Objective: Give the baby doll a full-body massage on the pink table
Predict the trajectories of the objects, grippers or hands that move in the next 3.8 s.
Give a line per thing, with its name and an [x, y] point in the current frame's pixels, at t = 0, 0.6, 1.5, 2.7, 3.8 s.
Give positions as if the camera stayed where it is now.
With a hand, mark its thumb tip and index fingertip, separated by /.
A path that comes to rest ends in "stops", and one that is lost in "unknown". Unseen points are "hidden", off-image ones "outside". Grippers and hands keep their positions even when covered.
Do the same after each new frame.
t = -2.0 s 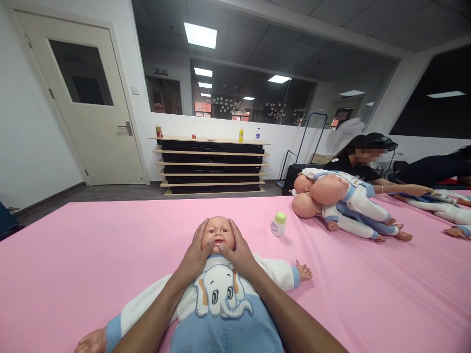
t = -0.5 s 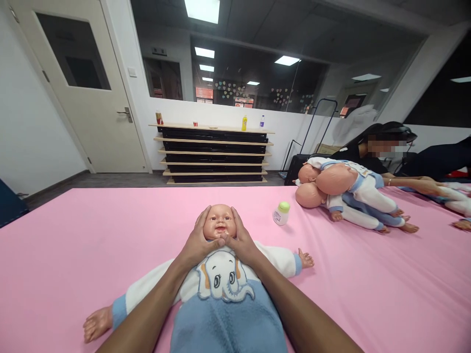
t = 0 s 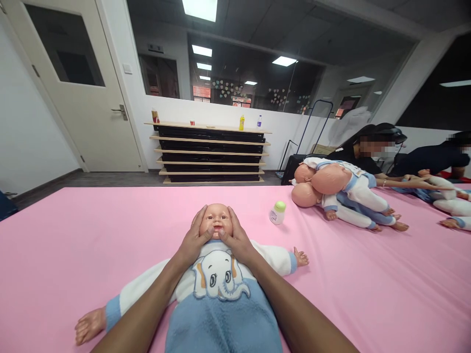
left hand: [214, 227]/[206, 206] [220, 234]/[207, 206] [221, 235]/[206, 207] [211, 225]/[207, 208] [216, 228]/[207, 206]
right hand: [221, 230]/[231, 207] [218, 235]/[230, 207] [218, 232]/[230, 207] [228, 223]/[231, 208] [222, 230]/[232, 208]

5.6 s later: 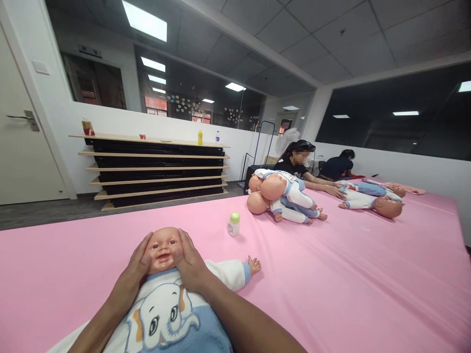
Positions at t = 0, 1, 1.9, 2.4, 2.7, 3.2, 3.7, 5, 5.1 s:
baby doll in blue and white elephant romper: [169, 331] [167, 340] [169, 335] [167, 343] [163, 342] [172, 335] [167, 338] [166, 338] [171, 338]
left hand: [155, 255]/[151, 235] [155, 254]/[150, 234] [161, 261]/[152, 234] [162, 261]/[152, 234] [161, 259]/[150, 234] [165, 263]/[151, 234] [157, 256]/[152, 235] [163, 260]/[152, 234] [160, 257]/[152, 234]

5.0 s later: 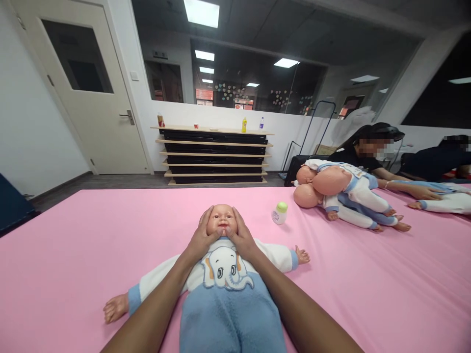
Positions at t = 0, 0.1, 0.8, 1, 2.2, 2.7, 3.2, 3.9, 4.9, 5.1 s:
left hand: [223, 228]/[214, 207] [221, 225]/[214, 207] [212, 220]/[215, 207] [226, 232]/[214, 206] [224, 229]/[214, 207] [226, 232]/[214, 207] [223, 228]/[214, 207] [220, 224]/[214, 207] stops

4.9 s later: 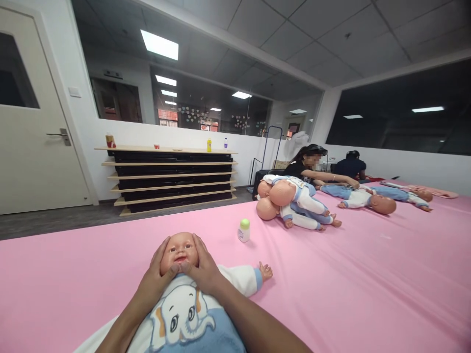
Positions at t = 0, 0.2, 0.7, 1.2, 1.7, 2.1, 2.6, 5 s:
baby doll in blue and white elephant romper: [185, 330] [186, 331] [185, 333] [185, 334] [183, 333] [182, 334] [186, 339] [183, 314]
left hand: [178, 259]/[169, 237] [175, 258]/[169, 238] [173, 256]/[169, 238] [174, 257]/[170, 238] [175, 258]/[169, 238] [175, 258]/[168, 237] [177, 261]/[169, 238] [170, 266]/[167, 246]
right hand: [183, 265]/[196, 235] [188, 258]/[196, 235] [189, 257]/[196, 235] [190, 257]/[196, 235] [187, 261]/[197, 235] stops

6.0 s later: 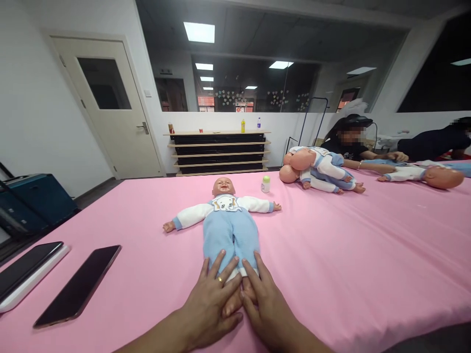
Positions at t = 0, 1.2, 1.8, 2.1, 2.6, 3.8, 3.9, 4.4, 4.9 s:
left hand: [235, 317]/[246, 276] [212, 275]/[229, 248] [251, 166]/[256, 171] [254, 172]/[260, 178] [253, 179]/[260, 183] [252, 163]/[262, 167] [251, 166]/[263, 170] [222, 196]/[230, 187] [228, 208]/[236, 202]
right hand: [247, 295]/[244, 263] [271, 273]/[266, 241] [271, 192]/[270, 181] [268, 189]/[265, 174] [267, 192]/[264, 178] [261, 192]/[270, 174] [259, 184]/[268, 170] [222, 202]/[226, 185] [235, 195]/[234, 186]

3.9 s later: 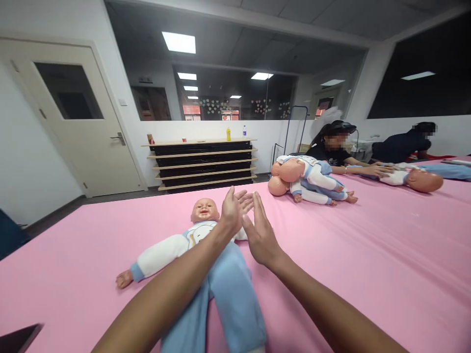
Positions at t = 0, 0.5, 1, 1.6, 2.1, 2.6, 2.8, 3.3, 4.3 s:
left hand: [234, 186]/[249, 189] [191, 240]/[205, 223] [198, 263]/[211, 248] [213, 239]/[217, 226] [214, 243]/[220, 229] [213, 243]/[218, 227] [213, 243]/[218, 227] [212, 242]/[217, 227] [207, 243]/[206, 225]
right hand: [244, 214]/[255, 192] [184, 261]/[196, 223] [210, 236]/[211, 217] [199, 246]/[194, 237] [199, 249]/[190, 233] [198, 245]/[193, 231] [199, 248]/[193, 228] [200, 248]/[195, 229] [203, 250]/[200, 224]

